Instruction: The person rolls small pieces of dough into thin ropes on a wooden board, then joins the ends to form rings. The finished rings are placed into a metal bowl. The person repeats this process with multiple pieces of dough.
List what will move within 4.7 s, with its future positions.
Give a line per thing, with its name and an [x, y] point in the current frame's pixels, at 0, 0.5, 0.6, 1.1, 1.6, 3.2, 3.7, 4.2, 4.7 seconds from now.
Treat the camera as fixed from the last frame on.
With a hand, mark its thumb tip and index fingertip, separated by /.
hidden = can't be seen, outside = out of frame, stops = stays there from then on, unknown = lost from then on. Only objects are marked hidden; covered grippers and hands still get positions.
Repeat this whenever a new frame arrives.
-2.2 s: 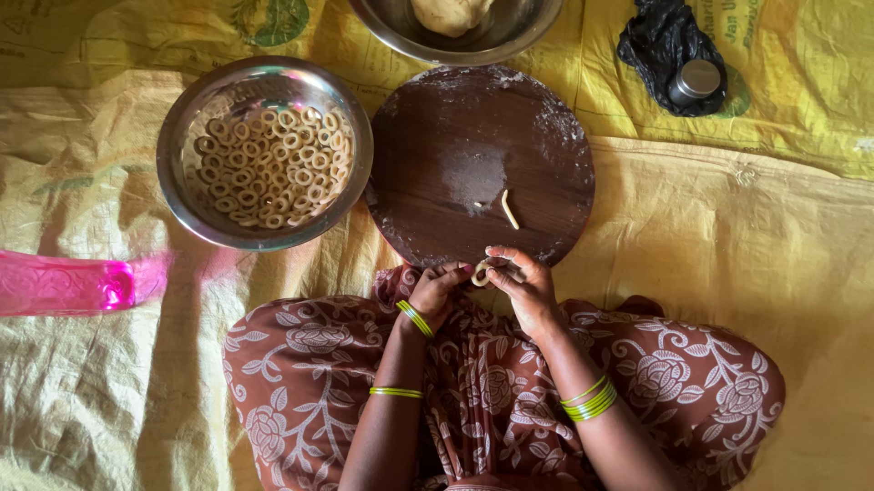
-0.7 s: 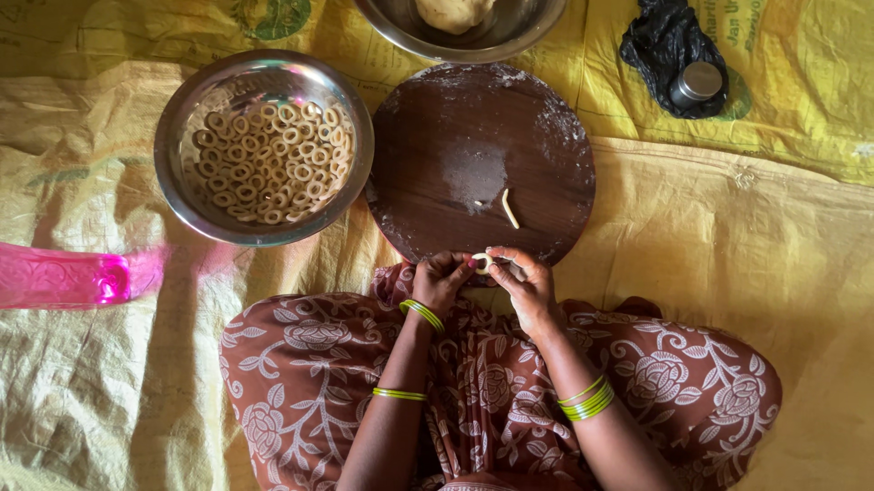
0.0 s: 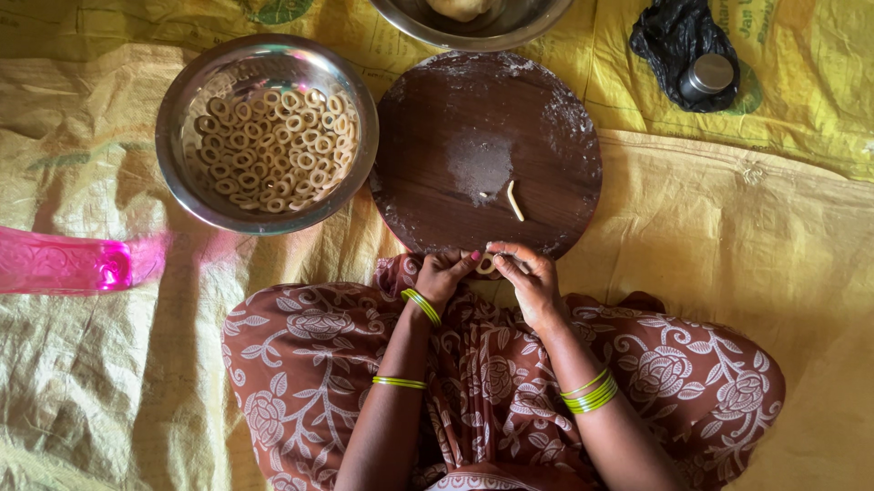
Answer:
small dough ring: [485, 263] [482, 260] [483, 259] [488, 255] [486, 254] outside [74, 461] [131, 262] [189, 193]
left hand: [476, 254]/[479, 260] [470, 256]/[477, 257] [471, 254]/[478, 258] [475, 258]/[486, 257] [461, 252]/[478, 250] outside outside [85, 240]/[100, 232] [227, 147]/[233, 149]
right hand: [498, 259]/[493, 247] [494, 262]/[494, 247] [496, 260]/[496, 247] [505, 256]/[501, 245] [497, 260]/[497, 249] outside unknown

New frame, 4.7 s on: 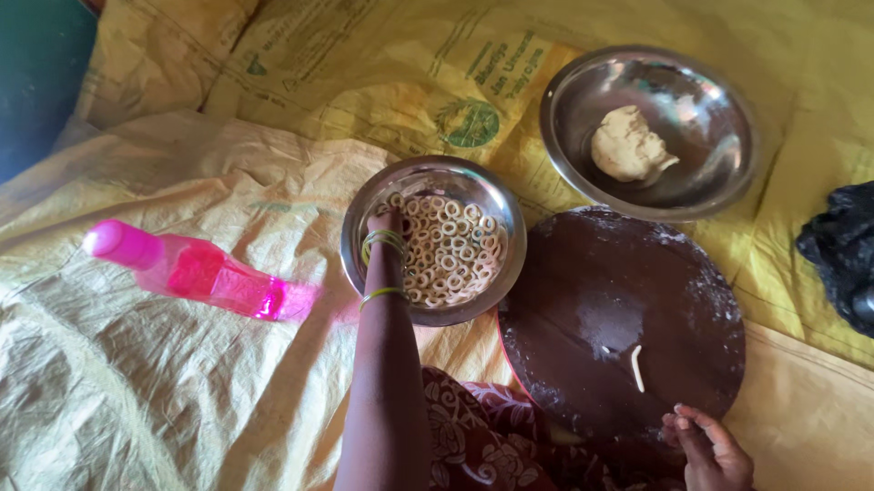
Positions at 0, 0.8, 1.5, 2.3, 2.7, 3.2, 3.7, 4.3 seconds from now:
small dough ring: [378, 237] [412, 200] hidden hidden hidden hidden hidden hidden
thin dough rope / ring: [636, 368] [636, 368] [636, 368] [615, 340] [570, 343] [577, 330] stops
left hand: [399, 206]/[400, 208] [417, 211]/[409, 193] [398, 195]/[396, 193] [487, 236]/[494, 232] [494, 219]/[504, 218] [491, 216]/[504, 214] stops
right hand: [684, 422]/[682, 414] [647, 396]/[643, 390] [675, 396]/[674, 387] [614, 353]/[623, 350] [579, 348]/[583, 340] [602, 313]/[622, 298] [541, 340]/[571, 306] [604, 284]/[618, 267]

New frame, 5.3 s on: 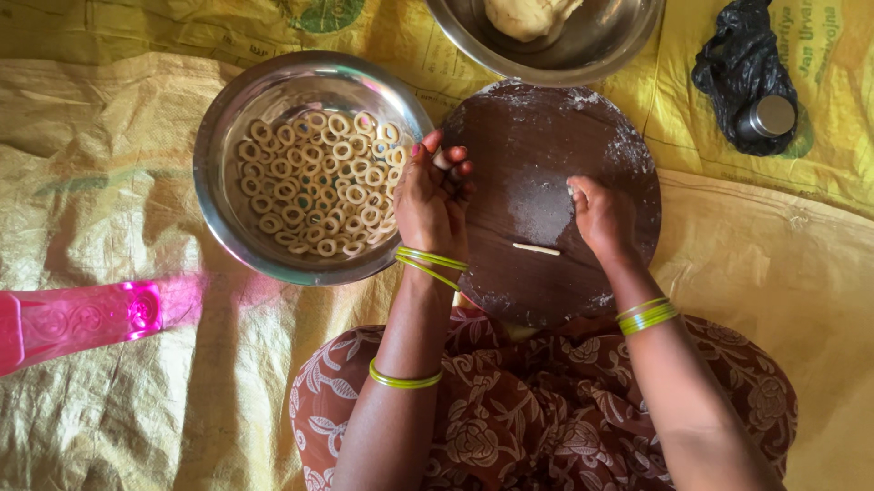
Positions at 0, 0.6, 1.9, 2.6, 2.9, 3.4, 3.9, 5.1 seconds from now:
thin dough rope / ring: [537, 248] hidden [535, 246] [532, 242] [532, 246] [541, 231] [567, 223] [602, 269]
left hand: [413, 148]/[437, 135] [402, 148]/[440, 133] [395, 156]/[436, 141] [394, 161]/[435, 149] [395, 162]/[436, 150] [399, 165]/[440, 153] [502, 229]/[521, 239] [568, 260]/[572, 251]
right hand: [575, 190]/[573, 182] [506, 246]/[527, 199] [529, 227]/[556, 182] [531, 210]/[561, 173] [533, 216]/[563, 177] [545, 217]/[546, 202] [581, 230]/[579, 220] [628, 277]/[626, 265]

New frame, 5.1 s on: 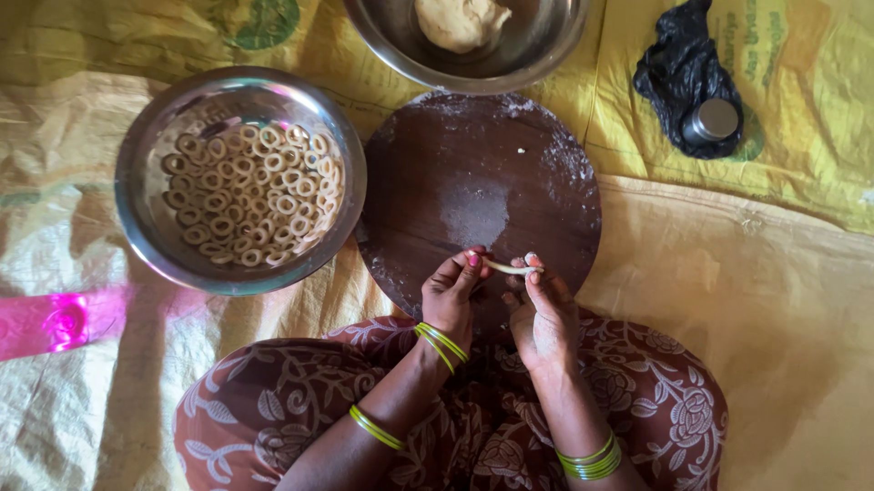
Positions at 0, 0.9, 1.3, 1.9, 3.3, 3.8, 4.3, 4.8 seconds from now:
left hand: [474, 260]/[482, 251] [502, 257]/[505, 247] [510, 263]/[511, 255] [512, 276]/[517, 258] [494, 267]/[501, 276] [498, 269]/[506, 277] [491, 266]/[496, 265] [498, 267]/[496, 259]
right hand: [535, 276]/[535, 264] [528, 279]/[527, 268] [534, 275]/[533, 262] [525, 278]/[540, 241] [521, 276]/[519, 261] [523, 280]/[523, 263] [519, 278]/[521, 259] [517, 277]/[519, 258]

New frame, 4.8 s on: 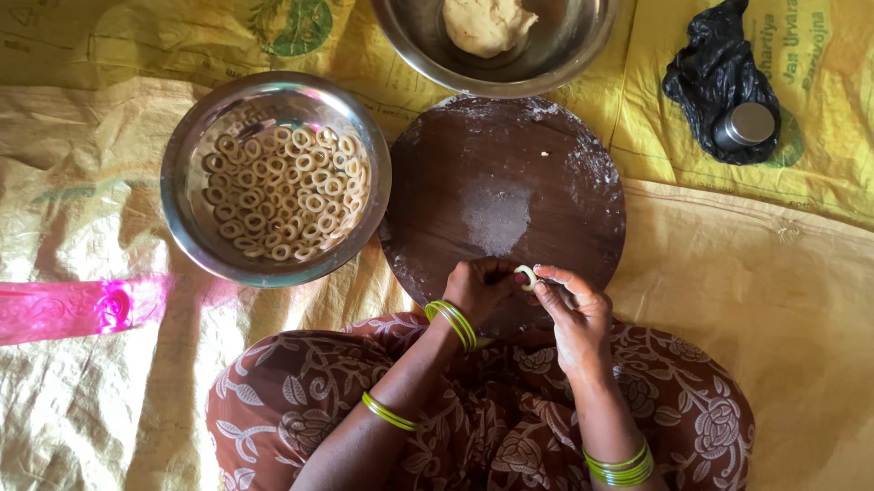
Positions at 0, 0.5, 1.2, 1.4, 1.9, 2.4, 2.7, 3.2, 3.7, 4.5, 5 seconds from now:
left hand: [521, 279]/[520, 271] [513, 276]/[520, 282] [514, 274]/[519, 285] [514, 275]/[522, 278] [505, 278]/[520, 275] [509, 265]/[513, 278] [506, 274]/[516, 271] [505, 267]/[512, 263] [506, 268]/[514, 259] [508, 266]/[512, 249] [513, 275]/[518, 265]

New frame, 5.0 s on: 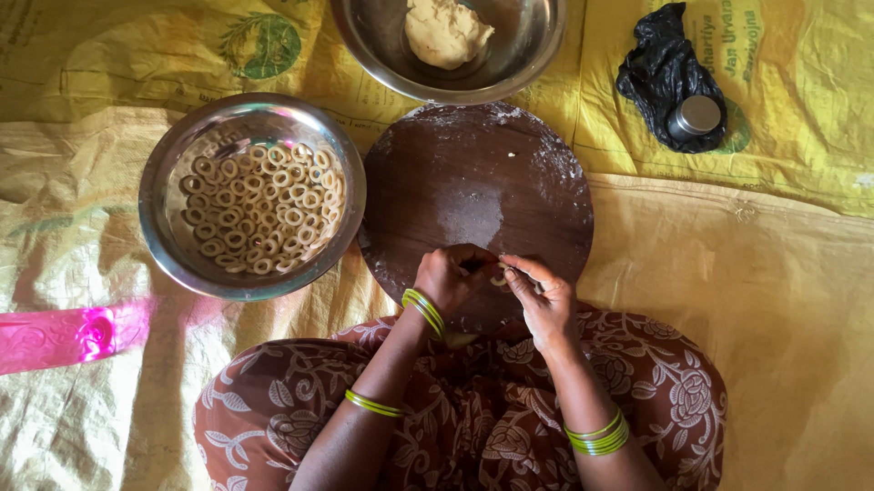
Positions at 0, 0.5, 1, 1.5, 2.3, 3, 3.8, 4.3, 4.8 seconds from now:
thin dough rope / ring: [498, 276] [500, 267] [500, 265] [495, 270] [503, 266] [503, 264] [481, 270] [496, 270] [498, 277]
left hand: [489, 269]/[492, 259] [483, 263]/[491, 255] [486, 261]/[495, 267] [485, 260]/[495, 271] [486, 267]/[494, 262] [485, 267]/[484, 242] [437, 227]/[486, 229] [478, 250]/[490, 242] [492, 272]/[501, 270]
right hand: [509, 278]/[508, 261] [511, 277]/[512, 258] [513, 275]/[513, 260] [508, 279]/[507, 266] [518, 273]/[518, 260] [516, 273]/[519, 258] [527, 268]/[527, 256] [504, 276]/[506, 262] [506, 275]/[504, 259]

